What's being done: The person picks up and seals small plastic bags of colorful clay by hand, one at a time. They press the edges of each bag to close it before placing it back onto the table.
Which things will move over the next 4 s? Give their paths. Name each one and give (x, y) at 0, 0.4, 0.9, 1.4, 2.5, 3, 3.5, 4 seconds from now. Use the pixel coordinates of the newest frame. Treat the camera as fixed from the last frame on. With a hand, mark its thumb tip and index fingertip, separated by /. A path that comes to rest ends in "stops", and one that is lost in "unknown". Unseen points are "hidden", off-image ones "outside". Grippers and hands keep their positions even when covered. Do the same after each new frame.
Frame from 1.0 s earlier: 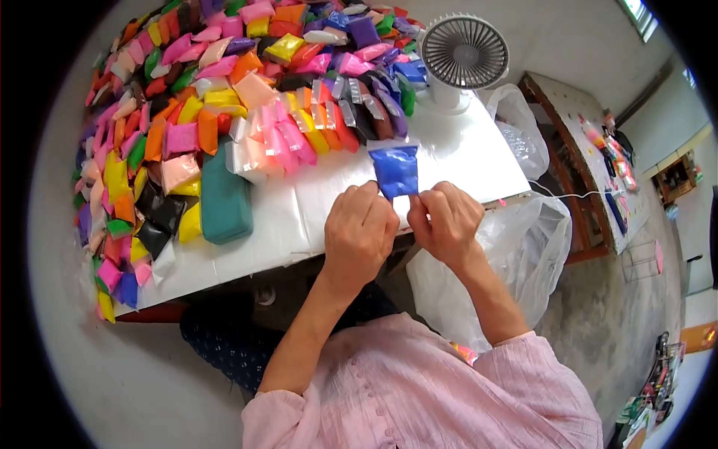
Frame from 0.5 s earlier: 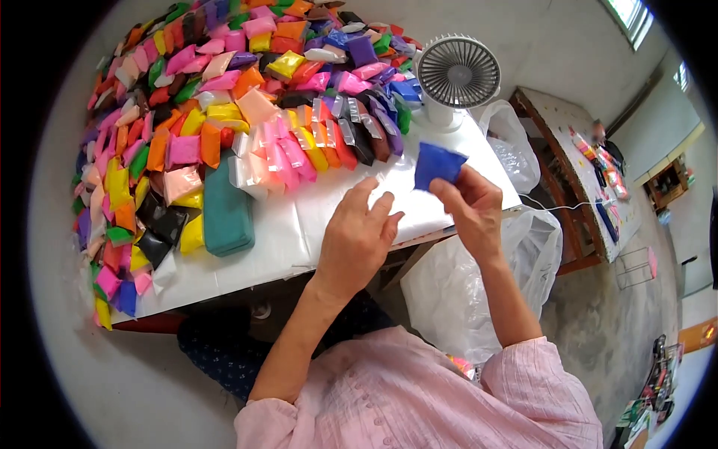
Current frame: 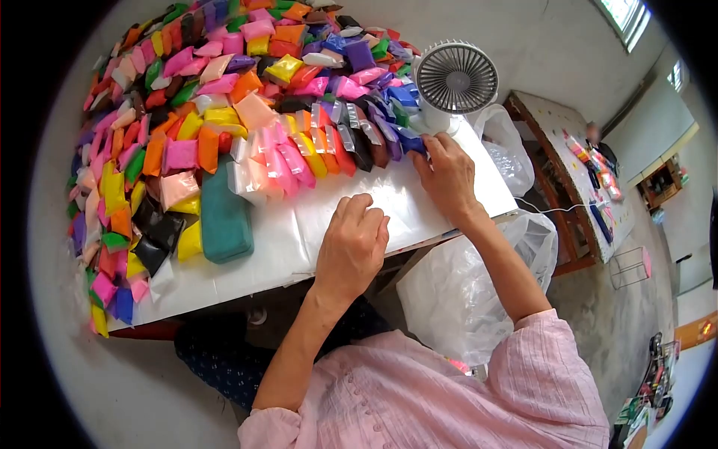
green clay bag: (114, 240) (114, 240) (114, 240) (114, 240) (112, 219) (354, 188) (372, 192) (365, 194)
left hand: (384, 223)/(377, 221) (384, 222)/(380, 218) (383, 226)/(381, 223) (218, 199)/(214, 186) (110, 234)/(88, 216) (344, 206)/(329, 163) (357, 214)/(361, 195) (359, 216)/(361, 200)
right hand: (415, 156)/(422, 143) (410, 158)/(414, 142) (413, 157)/(415, 142) (423, 170)/(425, 166) (420, 170)/(421, 164) (346, 209)/(352, 189) (359, 204)/(359, 185) (361, 201)/(363, 194)

